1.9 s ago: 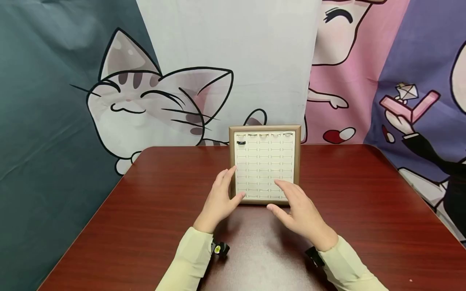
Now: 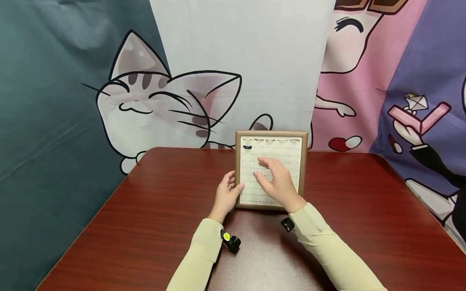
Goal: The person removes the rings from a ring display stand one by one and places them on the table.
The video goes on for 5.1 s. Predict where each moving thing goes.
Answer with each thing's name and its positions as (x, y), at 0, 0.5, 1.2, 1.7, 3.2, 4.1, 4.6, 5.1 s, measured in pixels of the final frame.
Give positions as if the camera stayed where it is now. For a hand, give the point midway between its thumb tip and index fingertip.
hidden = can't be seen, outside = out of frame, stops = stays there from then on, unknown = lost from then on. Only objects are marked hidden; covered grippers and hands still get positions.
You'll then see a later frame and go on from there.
right hand: (256, 167) (252, 156) (249, 146) (250, 140) stops

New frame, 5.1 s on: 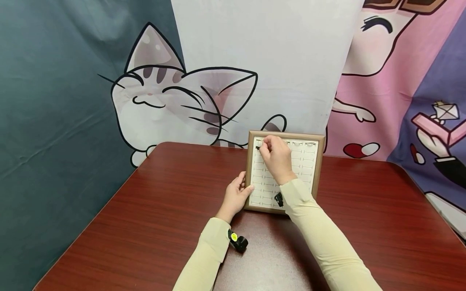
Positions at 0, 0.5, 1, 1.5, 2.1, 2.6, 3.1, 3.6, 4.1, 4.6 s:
thin gold ring: (259, 141) (260, 141) (260, 141) (261, 141) (263, 143) (265, 146) (268, 150) (270, 152) (291, 155) (309, 164)
right hand: (265, 143) (266, 143) (266, 145) (267, 146) (267, 147) (269, 152) (272, 154) (275, 156) (296, 160) (315, 169)

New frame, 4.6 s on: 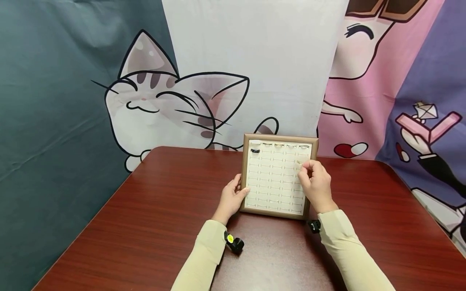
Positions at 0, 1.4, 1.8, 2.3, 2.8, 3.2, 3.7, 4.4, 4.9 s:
thin gold ring: (300, 163) (338, 188) (339, 193) (337, 199) (332, 212) (333, 218) (332, 226) stops
right hand: (306, 168) (344, 194) (346, 200) (344, 204) (339, 215) (336, 222) (337, 229) (336, 233) (337, 234)

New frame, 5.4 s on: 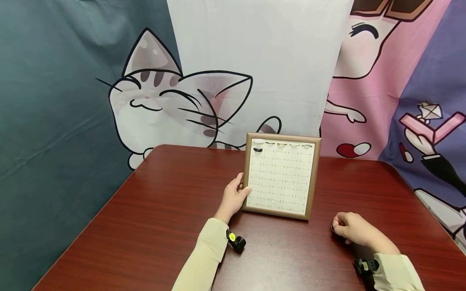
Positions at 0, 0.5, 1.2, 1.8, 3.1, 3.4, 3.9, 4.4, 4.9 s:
right hand: (337, 231) (331, 212) (315, 193) (300, 181) (281, 163) (280, 159) (276, 152) (274, 147) (272, 146)

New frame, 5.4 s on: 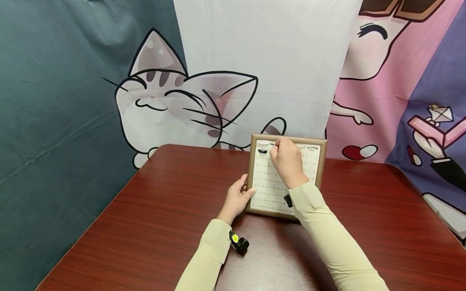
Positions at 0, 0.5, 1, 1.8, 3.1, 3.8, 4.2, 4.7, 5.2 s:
thin metal ring: (273, 145) (273, 144) (273, 145) (273, 145) (275, 146) (280, 149) (286, 155) (296, 162) (307, 171)
right hand: (277, 146) (277, 147) (277, 147) (278, 148) (280, 150) (284, 154) (290, 159) (301, 168) (313, 177)

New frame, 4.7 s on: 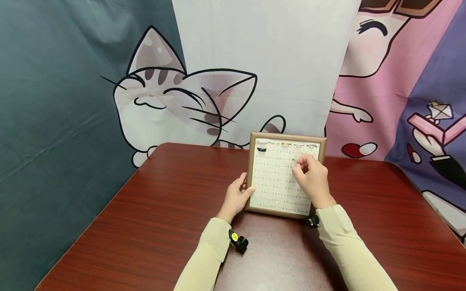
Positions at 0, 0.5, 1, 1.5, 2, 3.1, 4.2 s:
thin metal ring: (295, 160) (306, 170) (320, 179) (334, 189) (353, 197) (352, 223) (352, 229)
right hand: (300, 166) (312, 175) (325, 185) (340, 195) (358, 204) (357, 229) (356, 236)

